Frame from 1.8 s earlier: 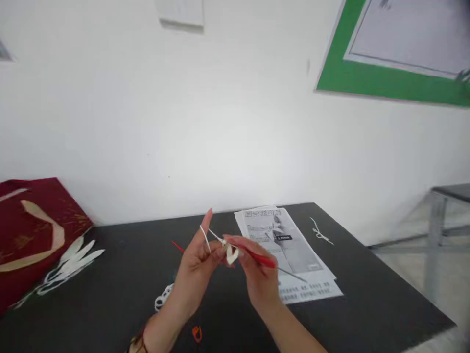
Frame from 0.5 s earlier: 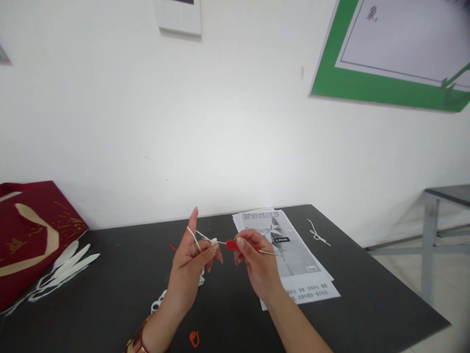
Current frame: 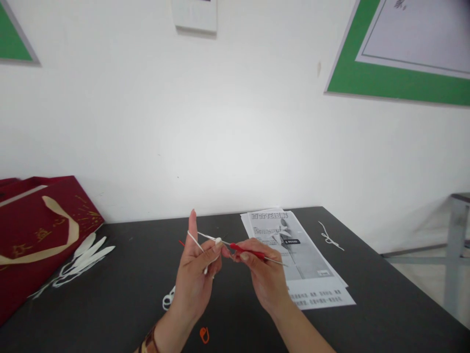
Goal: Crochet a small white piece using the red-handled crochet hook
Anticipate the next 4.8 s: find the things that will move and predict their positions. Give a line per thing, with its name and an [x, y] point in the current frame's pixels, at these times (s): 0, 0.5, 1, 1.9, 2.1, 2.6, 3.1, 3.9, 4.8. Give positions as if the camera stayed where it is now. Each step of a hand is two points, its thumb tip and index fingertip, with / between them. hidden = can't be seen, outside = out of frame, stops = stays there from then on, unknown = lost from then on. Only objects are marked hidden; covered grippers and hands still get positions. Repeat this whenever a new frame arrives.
red-handled crochet hook: [246, 251] [249, 252] [244, 277] [268, 266] [271, 262] [271, 259] [255, 249] stops
small white crochet piece: [217, 243] [220, 248] [221, 250] [220, 254] [219, 260] [219, 271] [218, 267] [209, 264] [208, 259]
left hand: [221, 240]/[193, 214] [222, 245]/[193, 213] [223, 247]/[191, 212] [223, 252]/[204, 210] [220, 260]/[208, 213] [216, 273]/[220, 219] [223, 265]/[212, 216] [224, 255]/[213, 221] [225, 246]/[197, 216]
right hand: [239, 253]/[239, 248] [244, 253]/[241, 250] [240, 277]/[231, 265] [257, 266]/[252, 263] [262, 260]/[258, 259] [269, 257]/[264, 260] [257, 237]/[254, 246] [253, 236]/[247, 245] [251, 243]/[244, 247]

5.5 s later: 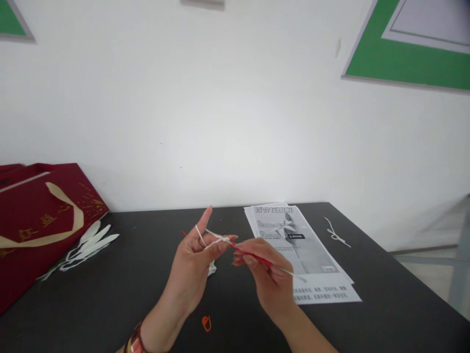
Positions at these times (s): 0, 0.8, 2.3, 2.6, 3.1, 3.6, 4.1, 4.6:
red-handled crochet hook: [254, 258] [261, 242] [270, 255] [268, 256] [271, 252] [268, 246] stops
small white crochet piece: [221, 242] [210, 246] [202, 254] [202, 254] [201, 256] stops
left hand: [227, 239]/[210, 208] [221, 240]/[206, 204] [215, 259]/[221, 210] [210, 263]/[227, 216] [210, 267]/[227, 222] [216, 266]/[226, 226] [214, 268]/[228, 230] [211, 269]/[226, 230]
right hand: [245, 256]/[239, 249] [261, 240]/[255, 238] [268, 256]/[265, 256] [268, 261]/[263, 259] [271, 254]/[266, 253] [268, 242]/[263, 248] stops

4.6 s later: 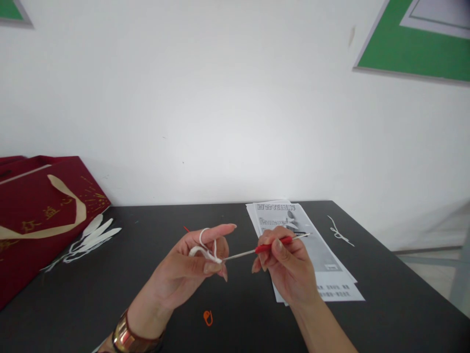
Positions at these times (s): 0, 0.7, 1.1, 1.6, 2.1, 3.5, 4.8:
small white crochet piece: [205, 253] [214, 250] [213, 249] [213, 248] [214, 249] [215, 252] [215, 255]
left hand: [215, 264]/[231, 225] [221, 241]/[229, 242] [220, 238]/[227, 240] [220, 242]/[224, 241] [220, 236]/[230, 234] [221, 240]/[233, 242] [223, 241]/[234, 244]
right hand: [274, 240]/[270, 247] [275, 231]/[269, 236] [275, 236]/[268, 240] [276, 238]/[268, 239] [273, 243]/[266, 240] [271, 244]/[263, 244] [273, 243]/[266, 245]

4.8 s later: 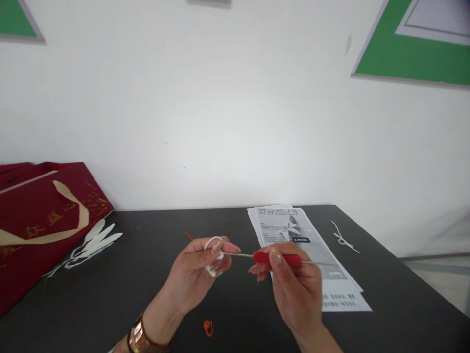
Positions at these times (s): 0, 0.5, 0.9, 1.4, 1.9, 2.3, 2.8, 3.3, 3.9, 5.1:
red-handled crochet hook: [276, 259] [262, 247] [253, 248] [255, 248] [259, 247] [256, 249] [255, 248] [260, 248] [261, 248] [253, 253]
small white crochet piece: [214, 263] [216, 261] [220, 261] [219, 265] [216, 267] [219, 268] [221, 267] [218, 270] [218, 270] [231, 259]
left hand: [223, 248]/[234, 251] [222, 251]/[237, 241] [224, 257]/[230, 242] [227, 261]/[232, 243] [225, 263]/[232, 248] [230, 264]/[238, 250] [231, 265]/[238, 241] [228, 268]/[237, 244] [227, 269]/[236, 244] [245, 250]/[231, 218]
right hand: [273, 251]/[266, 253] [262, 238]/[257, 245] [255, 237]/[249, 243] [257, 237]/[252, 242] [258, 236]/[255, 244] [257, 237]/[253, 245] [257, 238]/[252, 245] [260, 237]/[258, 244] [261, 238]/[259, 246] [238, 253]/[242, 243]

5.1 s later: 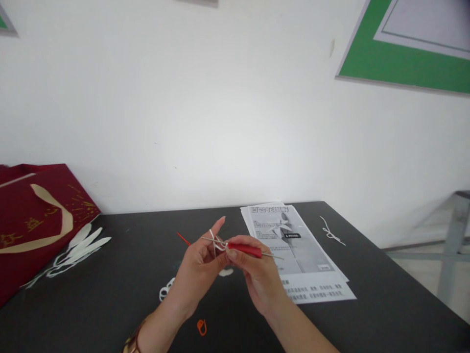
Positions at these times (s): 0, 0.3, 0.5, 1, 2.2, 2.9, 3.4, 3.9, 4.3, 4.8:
red-handled crochet hook: [245, 250] [247, 246] [247, 251] [250, 251] [245, 249] [251, 242] [248, 246] [247, 244] [250, 242] [253, 240]
small white crochet piece: [223, 257] [220, 252] [219, 258] [221, 263] [225, 264] [235, 250] [225, 260] [232, 254] [238, 258] [242, 258]
left hand: [236, 247]/[223, 217] [237, 255]/[238, 246] [224, 236]/[229, 233] [225, 246]/[231, 225] [229, 244]/[229, 225] [228, 246]/[233, 224] [231, 245]/[233, 242] [232, 245]/[224, 218] [233, 248]/[225, 218] [240, 266]/[231, 222]
right hand: [229, 251]/[234, 241] [232, 246]/[238, 240] [229, 250]/[233, 245] [231, 251]/[235, 248] [230, 251]/[234, 244] [237, 244]/[244, 238] [231, 247]/[237, 242] [234, 246]/[241, 239] [236, 244]/[243, 239] [239, 241]/[247, 237]

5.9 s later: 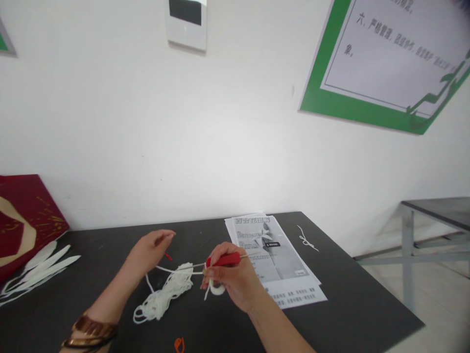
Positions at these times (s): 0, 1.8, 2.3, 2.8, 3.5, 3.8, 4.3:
red-handled crochet hook: [222, 261] [233, 249] [237, 247] [228, 254] [221, 263] [227, 254] [229, 253]
small white crochet piece: [216, 286] [223, 270] [226, 264] [216, 274] [212, 289] [218, 275] [218, 274]
left hand: [180, 238]/[179, 236] [194, 220]/[204, 259] [200, 243]/[201, 239] [207, 240]/[212, 233] [192, 233]/[195, 230] [201, 234]/[215, 242] [162, 231]/[172, 222]
right hand: [205, 274]/[214, 263] [217, 252]/[226, 248] [223, 246]/[231, 244] [211, 258]/[220, 254] [201, 276]/[211, 265] [210, 258]/[219, 255] [211, 256]/[220, 252]

